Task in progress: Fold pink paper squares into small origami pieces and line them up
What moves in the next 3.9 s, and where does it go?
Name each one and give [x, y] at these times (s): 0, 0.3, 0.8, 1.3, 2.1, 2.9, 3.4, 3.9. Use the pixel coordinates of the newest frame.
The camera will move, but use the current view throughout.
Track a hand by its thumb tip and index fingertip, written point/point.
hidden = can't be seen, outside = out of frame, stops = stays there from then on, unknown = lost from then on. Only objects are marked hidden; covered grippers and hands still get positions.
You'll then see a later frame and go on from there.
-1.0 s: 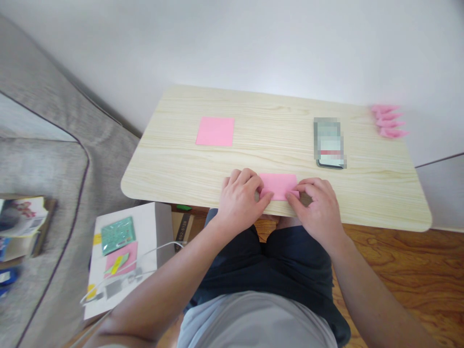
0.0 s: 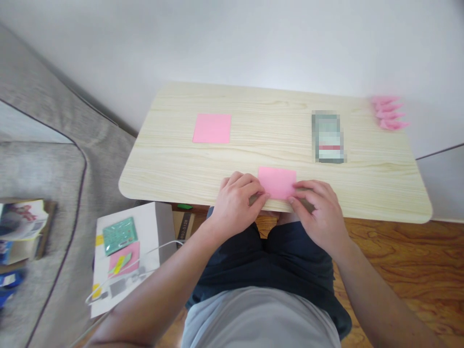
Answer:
left hand: [267, 195]/[265, 195] [266, 188]/[261, 190] [265, 189]/[259, 192] [265, 190]/[259, 191] [264, 192]/[260, 193] [264, 193]/[265, 192] [268, 217]/[275, 202] [264, 215]/[275, 204]
right hand: [292, 199]/[291, 197] [291, 192]/[293, 195] [290, 191]/[296, 196] [290, 192]/[295, 196] [289, 192]/[297, 195] [294, 195]/[294, 191] [285, 205]/[283, 196] [278, 218]/[285, 191]

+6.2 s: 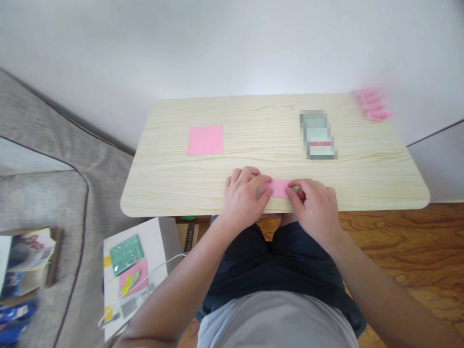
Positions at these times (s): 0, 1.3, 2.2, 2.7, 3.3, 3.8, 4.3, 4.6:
pink origami paper: [279, 189] [281, 194] [281, 193] [282, 193] [282, 193] [282, 194] [283, 200] [282, 200]
left hand: [270, 189]/[271, 180] [276, 204]/[275, 204] [275, 201]/[272, 204] [275, 202]/[272, 204] [275, 203]/[272, 205] [275, 203]/[273, 204] [265, 202]/[278, 204] [271, 198]/[277, 199]
right hand: [290, 189]/[290, 188] [285, 202]/[288, 202] [284, 202]/[288, 201] [285, 202]/[289, 201] [286, 202]/[289, 202] [286, 202]/[288, 196] [293, 215]/[289, 201] [294, 214]/[289, 211]

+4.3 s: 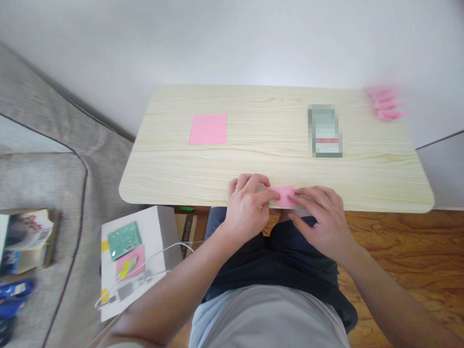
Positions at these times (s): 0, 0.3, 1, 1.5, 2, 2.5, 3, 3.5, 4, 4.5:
left hand: [267, 197]/[279, 200] [273, 193]/[278, 195] [281, 198]/[278, 195] [277, 197]/[278, 197] [280, 199]/[279, 196] [280, 199]/[278, 196] [279, 199]/[279, 195] [279, 200]/[276, 194] [279, 203]/[277, 195] [279, 197]/[281, 190]
right hand: [293, 212]/[291, 197] [295, 211]/[290, 207] [290, 203]/[289, 199] [286, 196]/[289, 194] [287, 197]/[290, 195] [292, 197]/[295, 195] [295, 199]/[297, 193] [293, 196]/[296, 197] [293, 196]/[296, 198] [289, 204]/[292, 207]

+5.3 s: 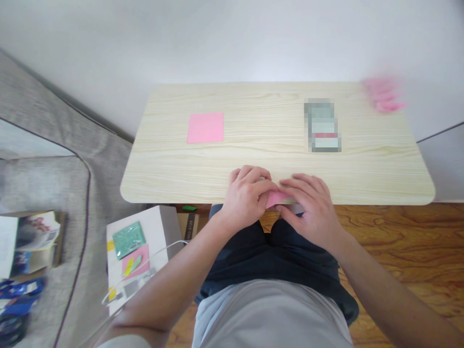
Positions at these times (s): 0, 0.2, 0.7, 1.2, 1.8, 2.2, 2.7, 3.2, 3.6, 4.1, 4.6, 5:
pink origami paper: [276, 198] [273, 197] [271, 195] [272, 189] [273, 183] [276, 180] [278, 179] [270, 147] [263, 130] [265, 133] stops
left hand: [269, 189]/[276, 191] [268, 189]/[273, 192] [268, 203]/[271, 195] [265, 188]/[267, 185] [264, 177]/[265, 162] [270, 175]/[269, 168] [275, 162]/[271, 163] [266, 135]/[265, 132] [256, 118]/[256, 116] [260, 120]/[260, 119] stops
right hand: [282, 206]/[278, 190] [281, 204]/[280, 194] [278, 204]/[277, 196] [278, 195]/[277, 188] [289, 179]/[285, 170] [287, 175]/[282, 173] [279, 168]/[280, 169] [272, 134]/[276, 133] [264, 122]/[265, 119] [265, 121]/[265, 120] [264, 126]/[265, 125] [263, 126]/[263, 120]

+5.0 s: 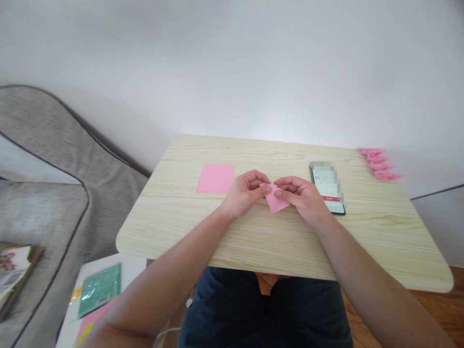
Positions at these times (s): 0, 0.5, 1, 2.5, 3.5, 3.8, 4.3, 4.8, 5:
pink origami paper: [276, 199] [277, 197] [278, 197] [280, 206] [284, 192] [285, 196] [287, 198] [289, 190] [288, 188]
left hand: [275, 188]/[269, 185] [275, 187]/[270, 184] [275, 186]/[269, 186] [278, 195]/[275, 193] [276, 190]/[267, 192] [275, 192]/[268, 187] [272, 192]/[270, 189] [274, 185]/[271, 194] [275, 186]/[273, 195]
right hand: [276, 192]/[275, 184] [276, 191]/[274, 185] [276, 193]/[275, 184] [280, 183]/[274, 189] [276, 192]/[277, 195] [276, 193]/[275, 190] [280, 197]/[276, 189] [287, 190]/[282, 181] [287, 188]/[282, 178]

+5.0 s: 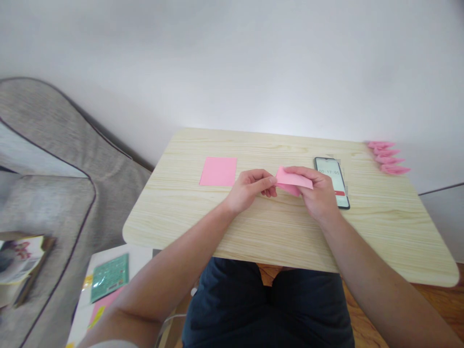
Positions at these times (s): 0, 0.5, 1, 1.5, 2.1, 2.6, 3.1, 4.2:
pink origami paper: [292, 181] [290, 178] [284, 180] [288, 192] [284, 192] [278, 193] [276, 197] [271, 187]
left hand: [278, 178]/[276, 188] [279, 177]/[275, 184] [274, 175]/[270, 182] [280, 184]/[276, 187] [280, 183]/[274, 187] [276, 183]/[271, 190] [273, 183]/[270, 190] [264, 174]/[260, 180]
right hand: [291, 181]/[285, 170] [288, 179]/[286, 167] [296, 175]/[284, 170] [283, 180]/[284, 180] [286, 178]/[283, 180] [279, 183]/[280, 180] [280, 186]/[279, 185] [278, 188]/[280, 202]

